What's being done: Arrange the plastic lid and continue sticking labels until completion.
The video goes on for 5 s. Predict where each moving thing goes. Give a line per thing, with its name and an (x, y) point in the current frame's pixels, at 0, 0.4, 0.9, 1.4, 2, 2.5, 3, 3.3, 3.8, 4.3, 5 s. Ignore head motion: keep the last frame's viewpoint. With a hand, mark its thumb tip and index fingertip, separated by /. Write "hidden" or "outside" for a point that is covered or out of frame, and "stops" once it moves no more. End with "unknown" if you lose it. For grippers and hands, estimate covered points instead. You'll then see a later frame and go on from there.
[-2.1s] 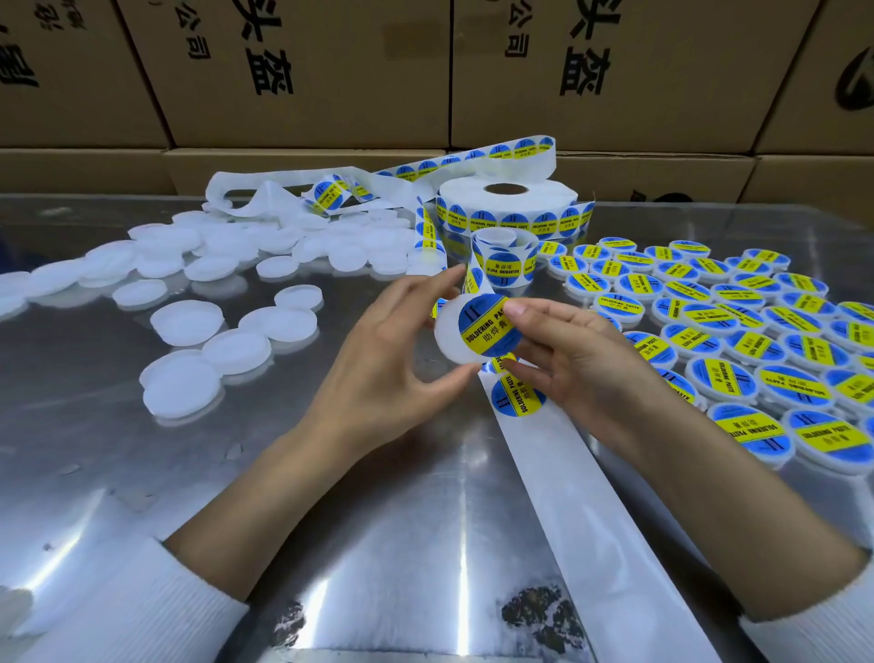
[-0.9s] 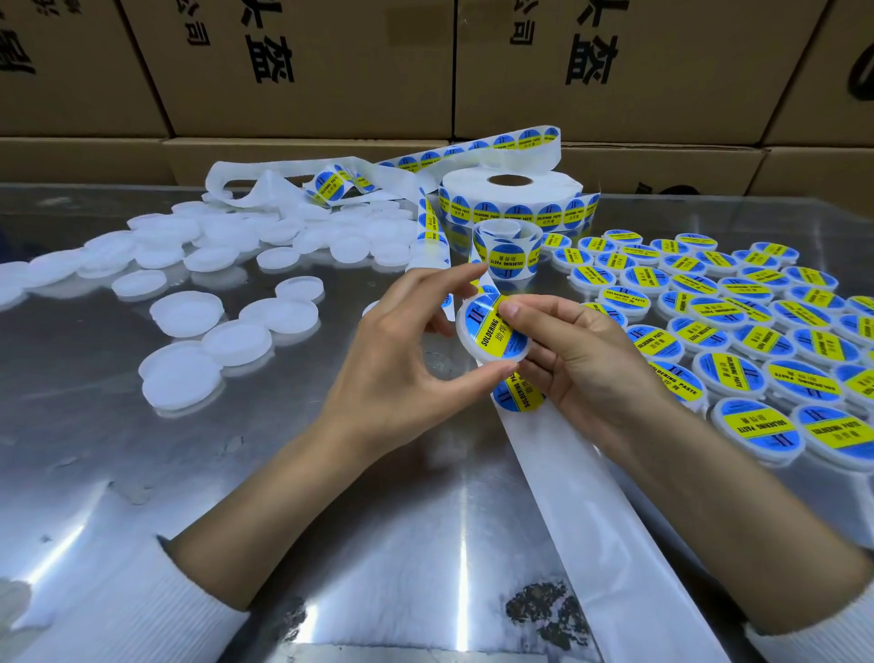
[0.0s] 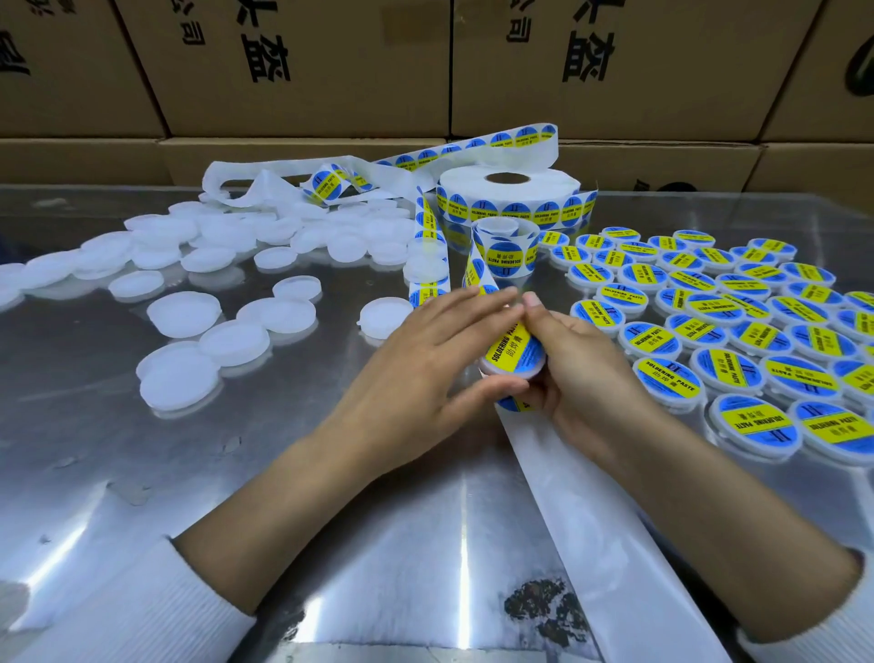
white plastic lid: (512, 349) (508, 333) (559, 319) (621, 336) stops
white plastic lid: hidden hidden hidden hidden (425, 325) (449, 403) (449, 403) (449, 403) (449, 403) (449, 403) (449, 396)
white plastic lid: (386, 319) (386, 319) (394, 321) (422, 336) (426, 349) stops
strip of label backing paper: (549, 458) (549, 458) (549, 458) (549, 458) (549, 458) (542, 448) (520, 443) (524, 430) (571, 455) (571, 465) (571, 465)
round blue and yellow sticker: (512, 347) (510, 332) (560, 316) (543, 347) hidden hidden hidden hidden hidden hidden hidden
round blue and yellow sticker: (516, 392) (516, 392) (516, 392) (516, 392) (516, 392) (509, 374) (489, 370) (483, 345) (453, 306) (489, 309) (478, 338)
left hand: (518, 373)/(521, 306) (497, 363)/(512, 340) (437, 349)/(412, 298) (433, 343)/(421, 344) (412, 295)/(409, 298) (473, 349)/(469, 329) (493, 360)/(492, 342) (470, 333)/(478, 328) (434, 281)/(453, 302) (492, 360)/(464, 301) (479, 424)/(468, 358)
right hand: (517, 291)/(484, 317) (512, 287)/(478, 303) (575, 278)/(552, 278) (544, 314)/(539, 293) (523, 319)/(531, 295) (502, 372)/(490, 333) (483, 362)/(480, 361) (525, 285)/(513, 377) (516, 293)/(513, 340) (512, 307)/(516, 315) (496, 324)/(497, 340)

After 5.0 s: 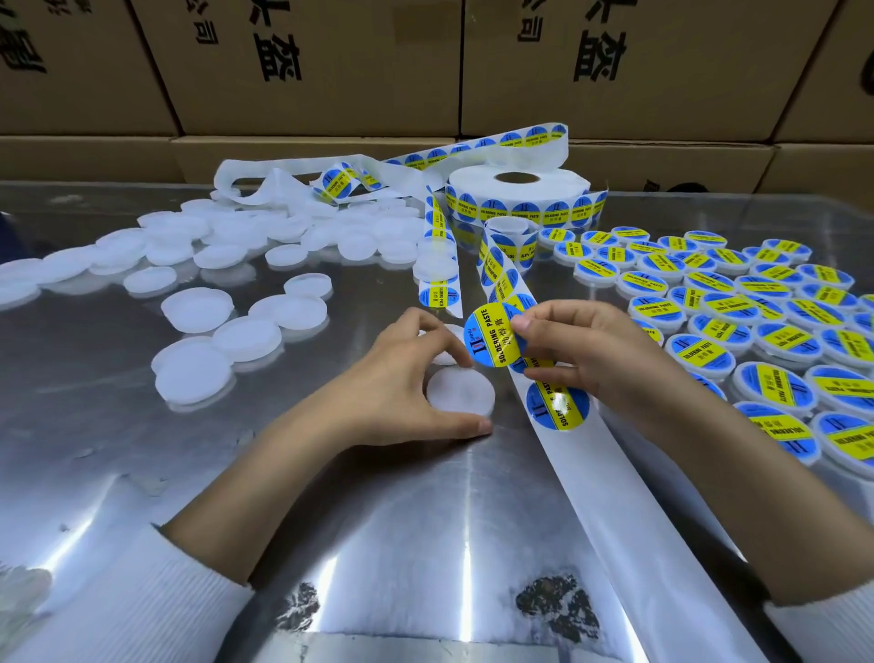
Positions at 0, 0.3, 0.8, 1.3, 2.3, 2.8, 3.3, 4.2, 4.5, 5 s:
white plastic lid: (460, 394) (472, 359) (483, 362) (485, 361) (502, 358) (517, 357) (525, 338) (561, 346) (565, 350) (588, 349)
white plastic lid: (445, 343) (445, 343) (445, 343) (445, 343) (445, 343) hidden hidden (448, 356) (453, 341) (456, 403)
round blue and yellow sticker: (496, 335) (491, 342) (485, 359) (487, 358) (504, 352) (519, 356) (538, 350) (561, 344) (566, 347) (588, 347)
left hand: (490, 422)/(479, 356) (494, 394)/(483, 318) (507, 401)/(494, 280) (510, 395)/(492, 274) (526, 399)/(509, 277) (543, 378)/(537, 303) (513, 346)/(534, 316) (457, 365)/(457, 369) (452, 318)/(449, 326) (461, 351)/(462, 367)
right hand: (508, 323)/(509, 338) (502, 331)/(486, 340) (493, 346)/(497, 360) (492, 348)/(500, 359) (458, 361)/(461, 361) (550, 267)/(482, 329) (526, 281)/(492, 332) (577, 327)/(590, 321) (533, 343)/(531, 317) (566, 350)/(579, 315)

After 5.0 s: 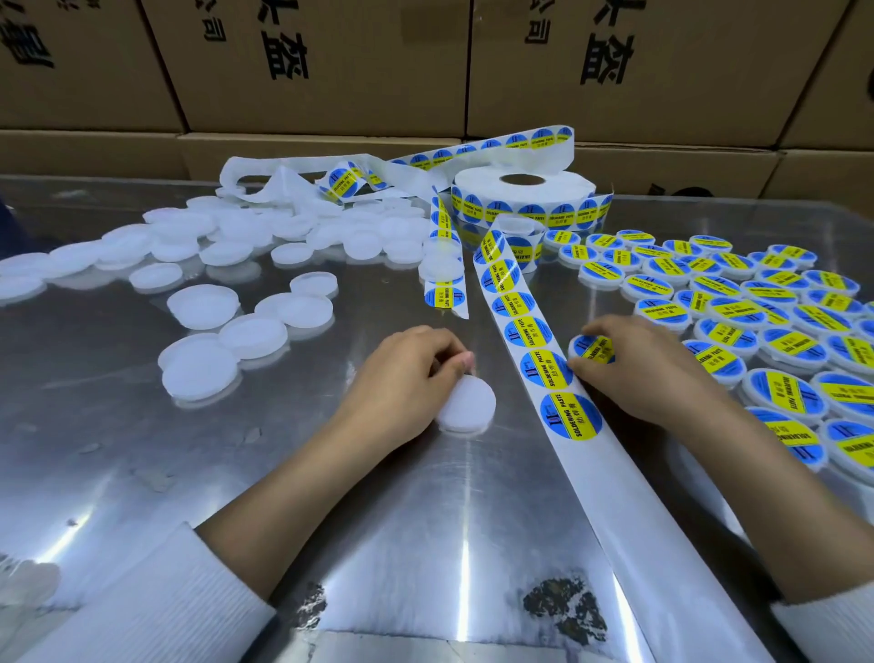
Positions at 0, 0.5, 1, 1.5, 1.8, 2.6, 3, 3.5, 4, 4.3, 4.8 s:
white plastic lid: (594, 351) (620, 345) (653, 337) stops
white plastic lid: (464, 403) (465, 404) (465, 404) (465, 404) (465, 404) (465, 404) (465, 404) (447, 369) (483, 335) (493, 339) (493, 336)
strip of label backing paper: (597, 468) (597, 468) (590, 469) (566, 459) (555, 454) (555, 456) (581, 463) stops
round blue and yellow sticker: (571, 414) (571, 414) (565, 420) (542, 377) (528, 372) (482, 295) (519, 303) (516, 295) (495, 331) stops
left hand: (468, 352)/(469, 367) (543, 409)/(540, 354) (547, 431)/(538, 357) (535, 422)/(514, 361) (524, 379)/(521, 365) (449, 268)/(469, 293) (519, 364)/(497, 304) (489, 395)/(463, 330) (517, 368)/(473, 241) (526, 376)/(482, 240) (531, 369)/(481, 233)
right hand: (572, 352)/(585, 318) (602, 341)/(603, 307) (533, 415)/(502, 361) (516, 406)/(502, 346) (507, 388)/(505, 358) (515, 310)/(497, 329) (536, 298)/(541, 300) (534, 300)/(527, 294) (511, 320)/(511, 330) (505, 326)/(509, 336) (503, 319)/(510, 334)

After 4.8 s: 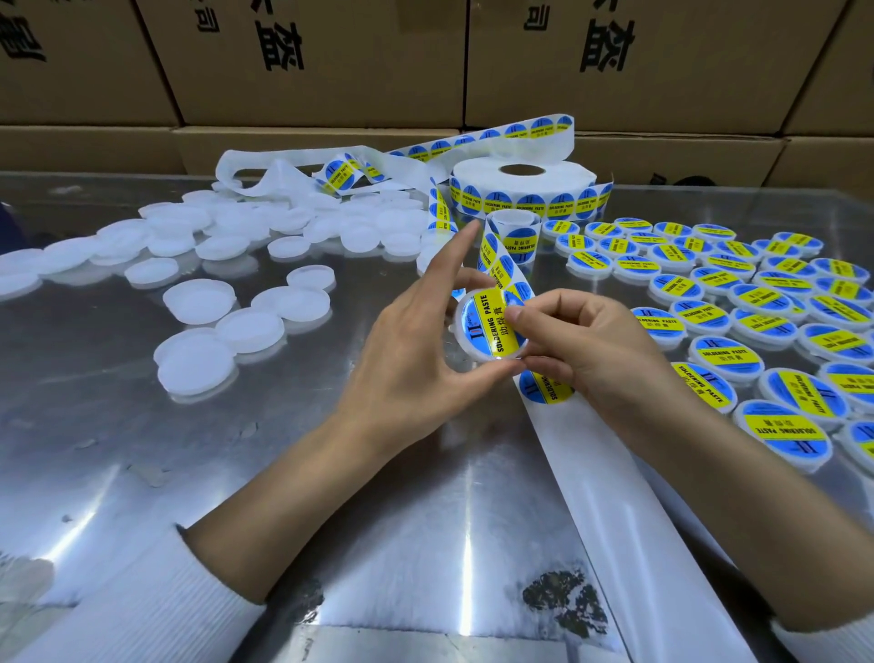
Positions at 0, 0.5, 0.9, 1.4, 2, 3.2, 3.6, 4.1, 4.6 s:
white plastic lid: (490, 325) (486, 316) (508, 330) (533, 323) (542, 285) (619, 303) stops
white plastic lid: (303, 303) (303, 303) (303, 303) (303, 303) (303, 303) (417, 358) (415, 367) stops
strip of label backing paper: (582, 457) (582, 457) (582, 457) (582, 457) (582, 457) (582, 457) (582, 457) (571, 448) (568, 441)
round blue and yellow sticker: (493, 324) (488, 314) (511, 329) (527, 306) (543, 283) (619, 303) hidden hidden hidden
round blue and yellow sticker: (546, 381) (546, 381) (546, 381) (546, 381) (546, 381) (546, 381) (546, 381) (536, 373) (534, 348)
left hand: (530, 359)/(478, 221) (525, 342)/(471, 217) (550, 364)/(502, 231) (512, 349)/(549, 305) (427, 317)/(389, 283) (423, 303)/(409, 334) (435, 325)/(433, 336) (481, 365)/(476, 341) (502, 362)/(501, 317)
right hand: (501, 309)/(508, 324) (491, 304)/(521, 216) (513, 271)/(472, 314) (552, 263)/(497, 324) (569, 267)/(542, 308) (594, 336)/(599, 330) (526, 346)/(515, 322) (518, 406)/(506, 330) (509, 370)/(505, 334)

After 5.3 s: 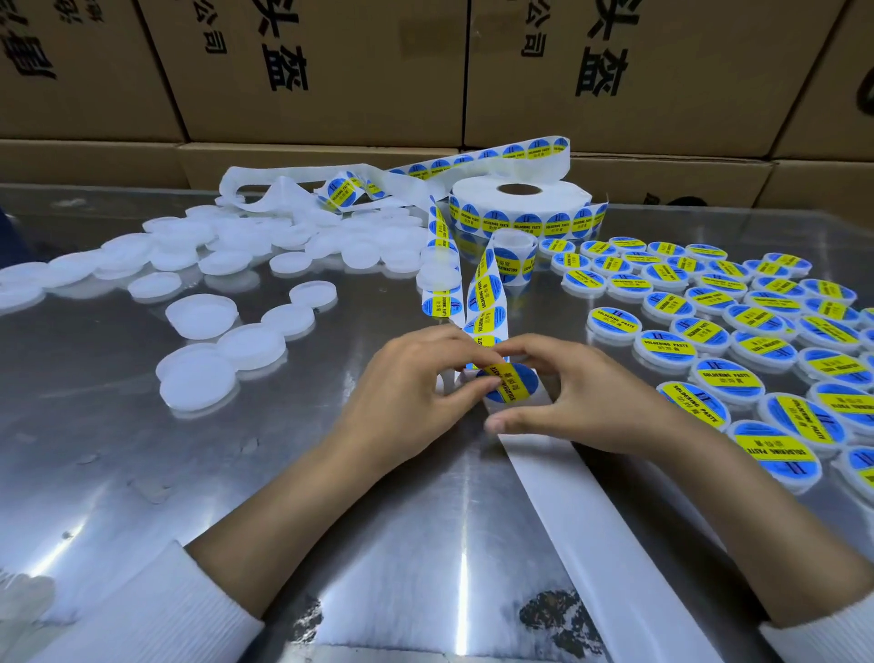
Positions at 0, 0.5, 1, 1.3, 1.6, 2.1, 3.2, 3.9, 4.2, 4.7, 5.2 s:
white plastic lid: (419, 386) (419, 386) (419, 386) (406, 377) (443, 350) (479, 347) (485, 344) (504, 354) (508, 359) (526, 350) (522, 324)
strip of label backing paper: (546, 462) (559, 469) (578, 474) stops
round blue and yellow sticker: (509, 381) (469, 294) (501, 329) (508, 295) (495, 306) (482, 336) (488, 340) (506, 350) (510, 357) (528, 349) (524, 322)
left hand: (496, 375)/(503, 362) (444, 289)/(462, 299) (484, 342)/(468, 300) (454, 391)/(393, 357) (467, 386)/(457, 312) (503, 382)/(482, 307) (521, 377)/(489, 304) (521, 393)/(502, 315) (544, 390)/(511, 317) (533, 371)/(543, 310) (503, 341)/(508, 333)
right hand: (482, 425)/(478, 361) (532, 313)/(506, 341) (522, 328)/(522, 331) (528, 316)/(528, 300) (515, 325)/(516, 309) (505, 331)/(503, 341) (498, 336)/(508, 341) (466, 352)/(476, 349) (502, 305)/(487, 361) (553, 282)/(507, 361) (552, 276)/(515, 342)

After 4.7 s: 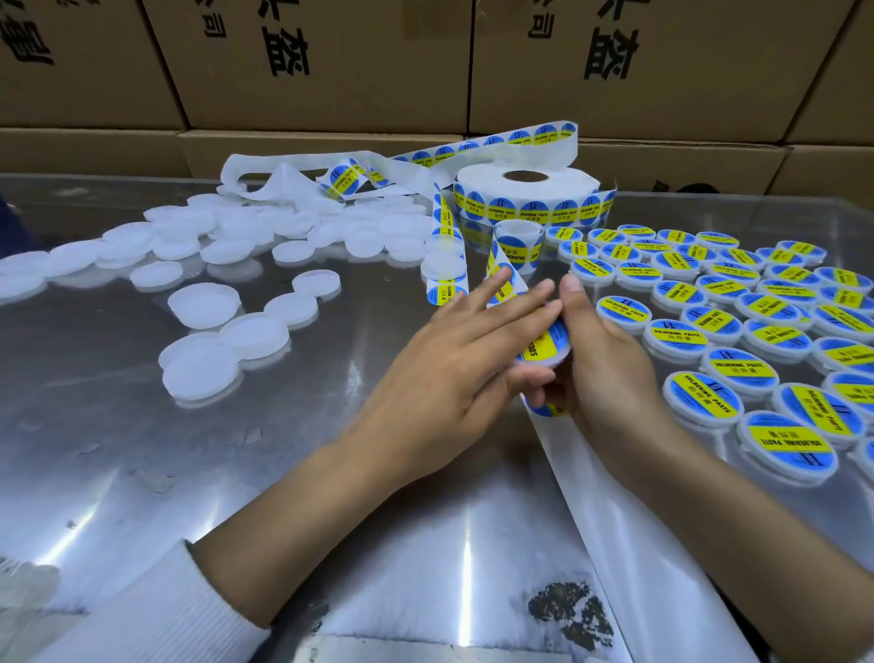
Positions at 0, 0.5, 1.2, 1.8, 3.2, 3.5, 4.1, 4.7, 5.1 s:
white plastic lid: (535, 338) (532, 311) (584, 351) (645, 343) stops
strip of label backing paper: (586, 466) (586, 466) (586, 466) (578, 465) (568, 465) (562, 457) (544, 457) (545, 469) (553, 481)
round blue and yellow sticker: (537, 338) (533, 310) (583, 348) hidden hidden hidden hidden hidden hidden
white plastic lid: (254, 335) (254, 335) (340, 349) (406, 359) (459, 391) (456, 395) (459, 405) (459, 405) hidden
white plastic lid: (291, 309) (291, 309) (311, 304) (407, 291) stops
white plastic lid: hidden hidden (312, 331) (383, 318) (387, 324) stops
left hand: (542, 360)/(553, 297) (512, 330)/(516, 321) (356, 330)/(314, 302) (442, 373)/(415, 333) (467, 342)/(453, 373) (454, 344)/(439, 367) (502, 375)/(502, 342) (502, 385)/(514, 361) (512, 413)/(520, 399)
right hand: (563, 269)/(515, 350) (562, 262)/(523, 330) (605, 321)/(601, 336) (526, 394)/(506, 357) (524, 402)/(503, 344) (516, 384)/(513, 352) (502, 382)/(506, 375) (496, 394)/(499, 379) (516, 377)/(491, 386)

